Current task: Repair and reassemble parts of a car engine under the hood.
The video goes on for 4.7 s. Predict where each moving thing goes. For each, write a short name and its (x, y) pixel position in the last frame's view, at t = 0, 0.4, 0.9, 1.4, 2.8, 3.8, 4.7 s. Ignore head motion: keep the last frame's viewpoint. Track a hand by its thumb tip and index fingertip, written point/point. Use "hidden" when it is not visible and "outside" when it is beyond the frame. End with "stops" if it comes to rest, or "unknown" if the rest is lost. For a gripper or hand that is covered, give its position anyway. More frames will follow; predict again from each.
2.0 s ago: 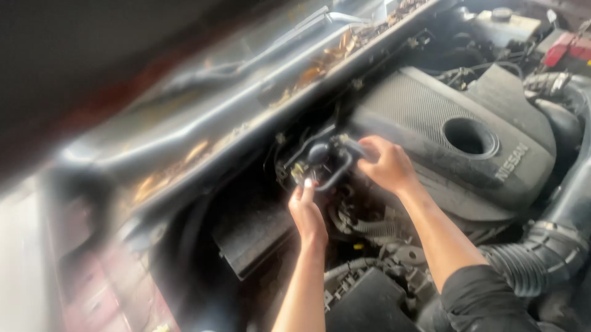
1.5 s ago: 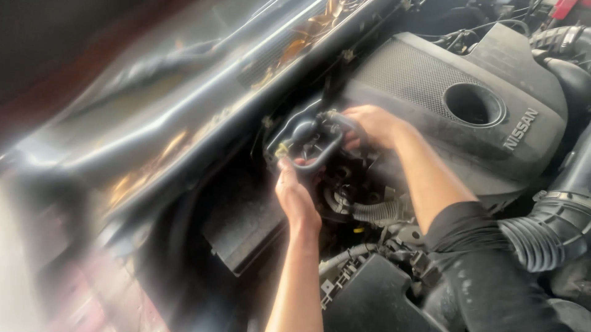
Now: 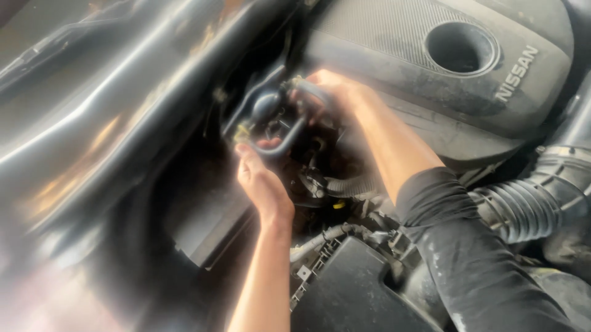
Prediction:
black fuel primer pump with metal bracket and hoses: (267, 107) (269, 110) (266, 109) (267, 111) (273, 127) (273, 134) (289, 134)
left hand: (239, 145)/(271, 144) (238, 148)/(272, 147) (237, 148)/(271, 149) (237, 152)/(270, 151) (245, 158)/(259, 153) (254, 151)/(252, 155) (224, 164)/(213, 148)
right hand: (296, 92)/(293, 102) (293, 99)/(293, 106) (285, 94)/(303, 117) (286, 102)/(300, 116) (301, 91)/(297, 100) (278, 105)/(289, 103) (282, 85)/(297, 76)

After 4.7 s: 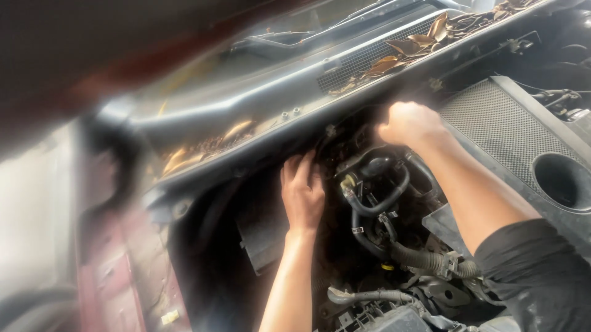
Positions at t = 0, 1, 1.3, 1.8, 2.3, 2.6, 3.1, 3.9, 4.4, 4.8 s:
left hand: (316, 167)/(312, 151) (326, 165)/(326, 155) (328, 164)/(329, 153) (325, 163)/(327, 152) (326, 164)/(325, 149) (327, 163)/(328, 151) (330, 161)/(329, 149) (327, 161)/(327, 151) (323, 159)/(325, 149) (327, 157)/(324, 145)
right hand: (383, 123)/(395, 120) (389, 127)/(397, 123) (388, 128)/(397, 125) (388, 123)/(399, 133) (395, 126)/(403, 135) (391, 126)/(395, 126) (394, 123)/(405, 126) (393, 128)/(397, 124) (388, 123)/(395, 123) (386, 125)/(403, 132)

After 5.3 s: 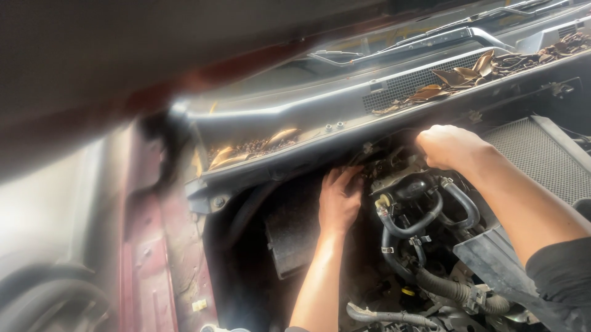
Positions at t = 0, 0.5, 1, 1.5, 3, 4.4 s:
left hand: (361, 179)/(361, 167) (353, 178)/(356, 171) (356, 179)/(358, 170) (355, 180)/(364, 170) (362, 183)/(366, 172) (349, 173)/(345, 162)
right hand: (434, 156)/(436, 156) (425, 155)/(428, 152) (429, 157)/(423, 152) (428, 156)/(431, 157) (428, 158)/(434, 154) (365, 113)/(368, 107)

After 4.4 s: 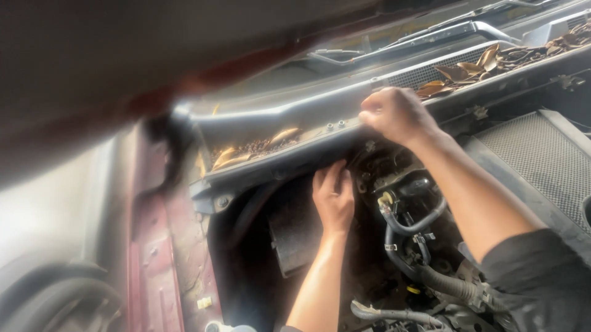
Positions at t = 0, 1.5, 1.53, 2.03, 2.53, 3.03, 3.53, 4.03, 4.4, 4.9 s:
black fuel primer pump with metal bracket and hoses: (415, 187) (432, 186) (432, 186) (466, 161) (451, 167) (446, 176) (439, 174) (433, 190) (446, 172) (426, 187)
left hand: (346, 173)/(343, 161) (434, 230)/(429, 201) (440, 229)/(434, 200) (468, 232)/(441, 192) (466, 229)/(451, 187) (435, 225)/(446, 195) (432, 221)/(447, 194) (424, 220)/(421, 194) (434, 175)/(442, 159) (434, 169)/(416, 171)
right hand: (361, 114)/(365, 108) (462, 179)/(452, 170) (460, 179)/(451, 170) (491, 160)/(482, 148) (477, 193)/(467, 189) (434, 184)/(433, 197) (435, 188)/(431, 196) (451, 199)/(451, 188) (442, 174)/(433, 186) (428, 190)/(422, 199)

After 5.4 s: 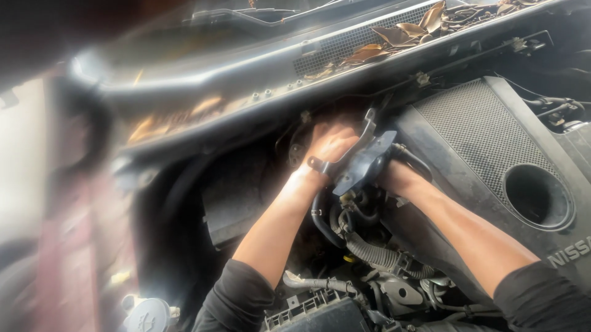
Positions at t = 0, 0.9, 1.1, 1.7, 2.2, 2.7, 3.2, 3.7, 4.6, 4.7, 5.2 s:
black fuel primer pump with metal bracket and hoses: (368, 164) (392, 154) (392, 158) (406, 157) (414, 152) (420, 143) (386, 179) (425, 230) (384, 252) (387, 252) (386, 244)
left hand: (355, 151)/(365, 143) (376, 156)/(373, 153) (376, 154)/(381, 142) (391, 175)/(391, 151) (388, 167)/(390, 160) (378, 172)/(389, 161) (369, 169)/(378, 159) (412, 260)/(414, 225) (344, 288)/(355, 274) (342, 288)/(353, 274) (351, 298)/(351, 291)
right hand: (365, 164)/(359, 168) (381, 176)/(373, 174) (384, 170)/(380, 170) (398, 171)/(387, 172) (395, 173)/(390, 178) (396, 170)/(391, 174) (382, 179)/(375, 183) (469, 225)/(431, 220) (412, 315)/(407, 254) (417, 315)/(410, 255) (428, 308)/(411, 259)

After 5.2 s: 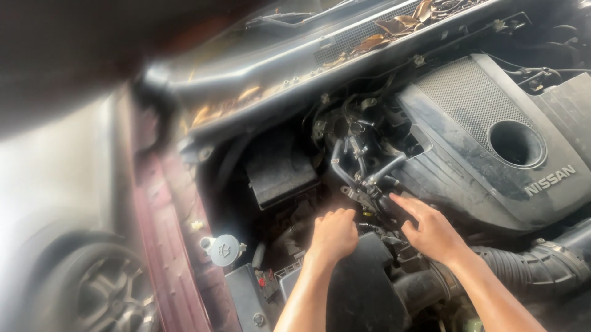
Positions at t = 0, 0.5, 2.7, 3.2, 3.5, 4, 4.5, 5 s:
black fuel primer pump with metal bracket and hoses: (383, 205) (375, 225) stops
left hand: (350, 226)/(350, 224) (342, 216)/(341, 215) outside outside (264, 246)/(274, 234) (273, 242)/(270, 234) (273, 252)/(271, 239) (270, 260)/(277, 240)
right hand: (405, 225)/(391, 193) (421, 213)/(412, 203) unknown

